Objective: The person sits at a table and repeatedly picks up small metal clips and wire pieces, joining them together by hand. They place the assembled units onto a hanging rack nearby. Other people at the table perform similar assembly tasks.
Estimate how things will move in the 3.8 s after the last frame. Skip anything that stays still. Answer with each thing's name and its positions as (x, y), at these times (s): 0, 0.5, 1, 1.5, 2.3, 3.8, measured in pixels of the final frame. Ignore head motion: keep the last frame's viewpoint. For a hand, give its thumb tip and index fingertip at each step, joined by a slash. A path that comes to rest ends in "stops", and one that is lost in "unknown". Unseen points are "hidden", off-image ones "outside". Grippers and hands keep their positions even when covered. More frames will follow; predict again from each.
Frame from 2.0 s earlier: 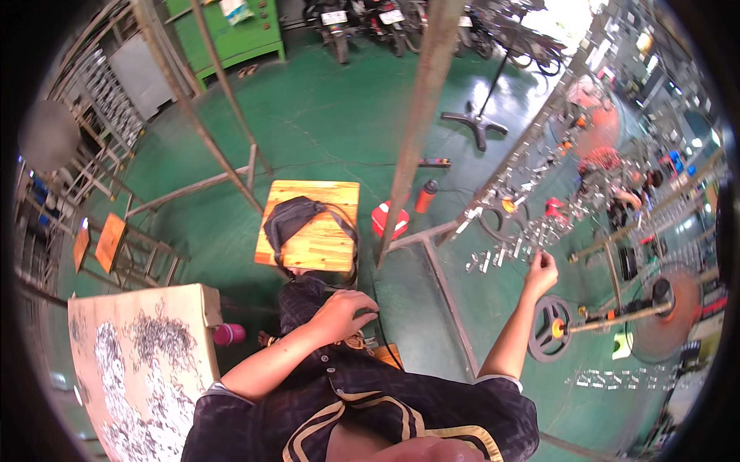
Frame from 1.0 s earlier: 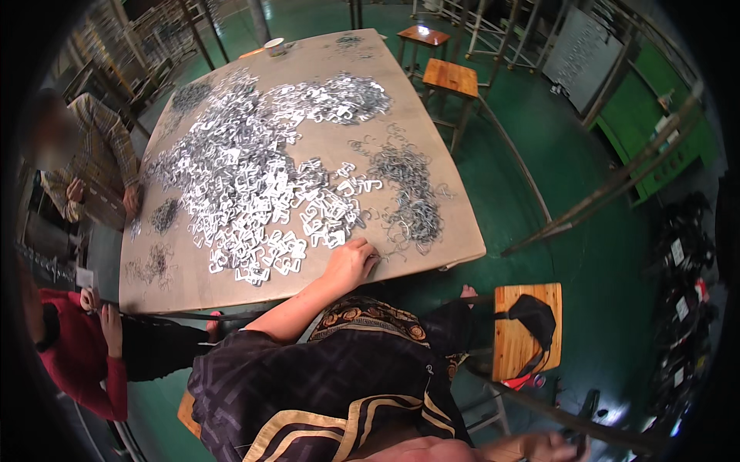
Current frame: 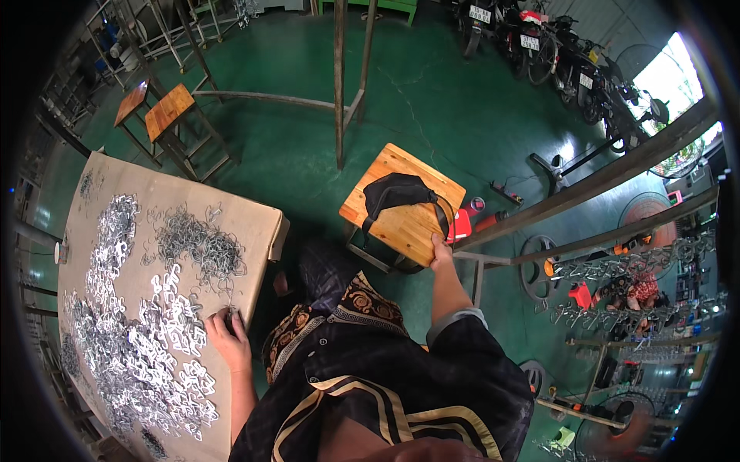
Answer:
wooden stool: (402, 206) (406, 220) (404, 236) (415, 260) (462, 295) (349, 330)
black waist bag: (397, 193) (398, 203) (395, 223) (406, 254) (460, 302) hidden
left hand: (234, 317)/(226, 311) (233, 314)/(224, 310) (234, 314)/(224, 307) (232, 315)/(222, 309) (232, 317)/(222, 311) (247, 300)/(244, 298)
right hand: (434, 231)/(434, 236) (425, 248)/(420, 253) (420, 268)/(414, 274) (435, 295)/(430, 295) (499, 309)/(489, 317) (428, 212)/(435, 207)

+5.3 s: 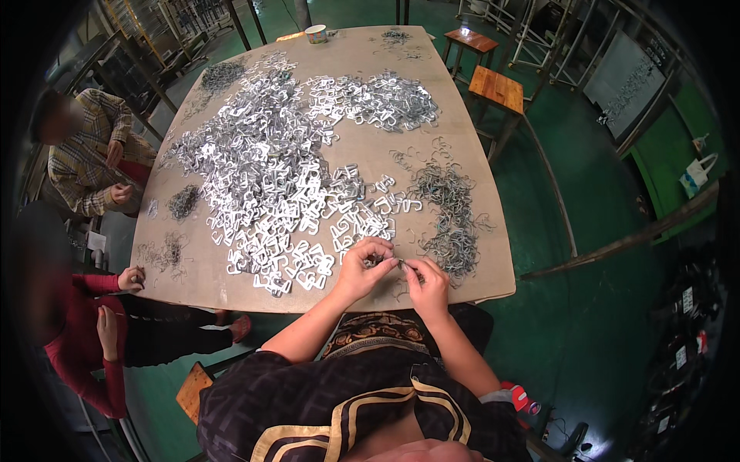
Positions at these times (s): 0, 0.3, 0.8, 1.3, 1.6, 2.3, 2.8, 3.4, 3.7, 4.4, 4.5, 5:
black waist bag: hidden hidden hidden hidden hidden hidden (508, 453) (465, 444) (465, 445) (451, 451) (456, 449) hidden
bunch of metal clips and wire hooks: (408, 206) (408, 206) (417, 226) (429, 243) (442, 256) (446, 274) (424, 288) (417, 285) (420, 283) (426, 294) (428, 296) (441, 328)
left hand: (393, 263)/(389, 260) (388, 269)/(383, 266) (385, 274)/(381, 271) (397, 268)/(394, 266) (405, 274)/(402, 270) (424, 289)/(424, 283) (411, 281)/(414, 274) (411, 278)/(410, 272) (413, 277)/(412, 272) (416, 293)/(420, 289) (417, 296)/(421, 291) (434, 327)/(436, 323)
right hand: (405, 268)/(406, 264) (410, 230)/(414, 218) (412, 233)/(415, 216) (433, 248)/(437, 237) (434, 254)/(437, 249) (450, 284)/(453, 273) (431, 311)/(439, 301) outside/(489, 449) (449, 461)/(487, 452) (431, 461)/outside outside (460, 361)/(472, 345)

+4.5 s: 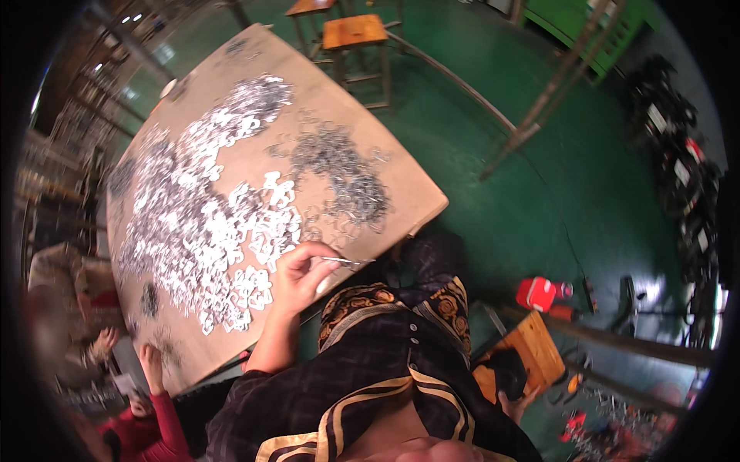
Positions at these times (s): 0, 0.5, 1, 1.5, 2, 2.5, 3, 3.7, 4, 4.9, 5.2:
bunch of metal clips and wire hooks: (339, 260) (373, 281) (379, 283) (362, 284) (355, 279) (351, 282) (335, 300) (331, 296) (329, 291) (335, 270) (356, 273)
left hand: (334, 265)/(334, 258) (368, 284)/(369, 279) (348, 271)/(349, 263) (318, 240)/(316, 235) (322, 255)/(322, 251) (342, 285)/(341, 284) (330, 301)/(330, 299) (329, 300)/(330, 298) (326, 294)/(327, 293) (333, 285)/(331, 279) (353, 288)/(354, 282)
right hand: (502, 392)/(539, 383) (419, 302)/(420, 280) (389, 286)/(390, 282) (374, 287)/(374, 282) (365, 283)/(366, 278) (358, 285)/(358, 281) (336, 267)/(327, 249) (306, 245)/(304, 240) (305, 244)/(306, 238) (337, 265)/(336, 256) (362, 274)/(357, 264)

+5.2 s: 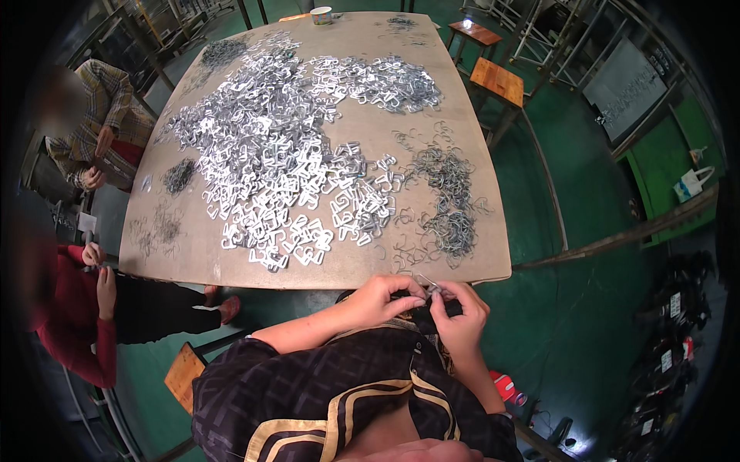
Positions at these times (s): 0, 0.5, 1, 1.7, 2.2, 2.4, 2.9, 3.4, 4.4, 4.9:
bunch of metal clips and wire hooks: (429, 290) (438, 308) (429, 300) (432, 307) (411, 311) (407, 302) (417, 294) (431, 296) (422, 299) (421, 298)
left hand: (416, 300)/(417, 294) (399, 221)/(397, 217) (417, 292)/(419, 289) (423, 309)/(425, 306) (417, 317)/(419, 310) (410, 309)/(412, 303) (414, 301)/(415, 294) (417, 298)/(416, 271) (401, 226)/(398, 222) (412, 297)/(410, 292)
right hand: (437, 294)/(440, 284) (448, 313)/(451, 304) (431, 306)/(445, 290) (436, 312)/(448, 296) (374, 237)/(377, 219) (369, 233)/(376, 219) (426, 277)/(429, 274) (440, 301)/(445, 297) (430, 305)/(434, 299) (422, 304)/(426, 299)

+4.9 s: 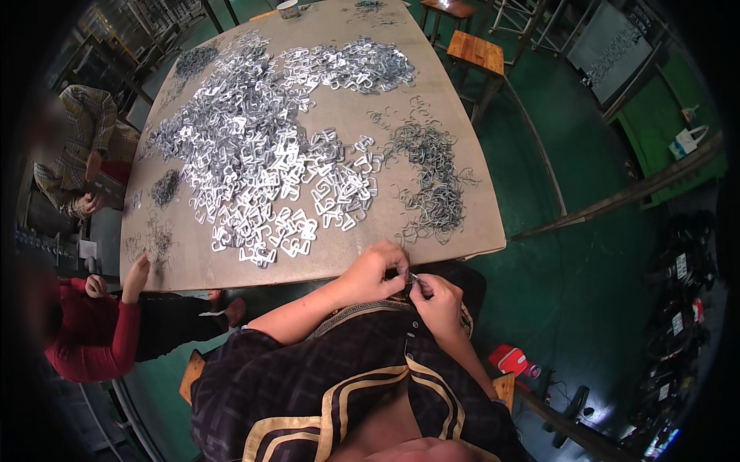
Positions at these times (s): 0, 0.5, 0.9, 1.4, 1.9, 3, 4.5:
bunch of metal clips and wire hooks: (413, 278) (412, 281) (400, 286) (399, 286) (397, 282) (417, 274) (409, 275)
left hand: (403, 278)/(400, 273) (407, 279)/(404, 274) (407, 290)/(406, 285) (406, 293)/(406, 287) (406, 287)/(406, 280) (415, 290)/(412, 283) (413, 281)/(411, 274)
right hand: (415, 284)/(418, 278) (418, 287)/(420, 282) (390, 233)/(387, 221) (375, 222)/(382, 214) (406, 245)/(402, 235) (424, 273)/(424, 271) (423, 281)/(425, 273)

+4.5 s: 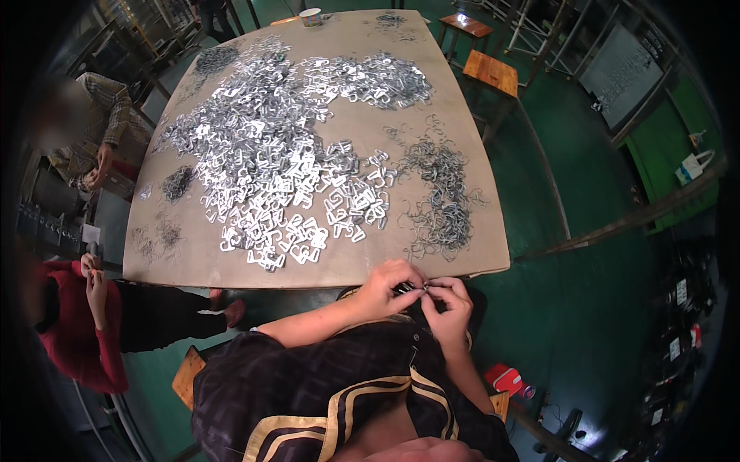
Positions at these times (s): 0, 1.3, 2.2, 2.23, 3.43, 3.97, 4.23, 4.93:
right hand: (427, 295)/(430, 288) (388, 217)/(390, 211) (386, 223)/(390, 218) (386, 223)/(390, 218) (388, 228)/(393, 223) (390, 232)/(396, 226) (405, 234)/(407, 230) (439, 290)/(442, 287)

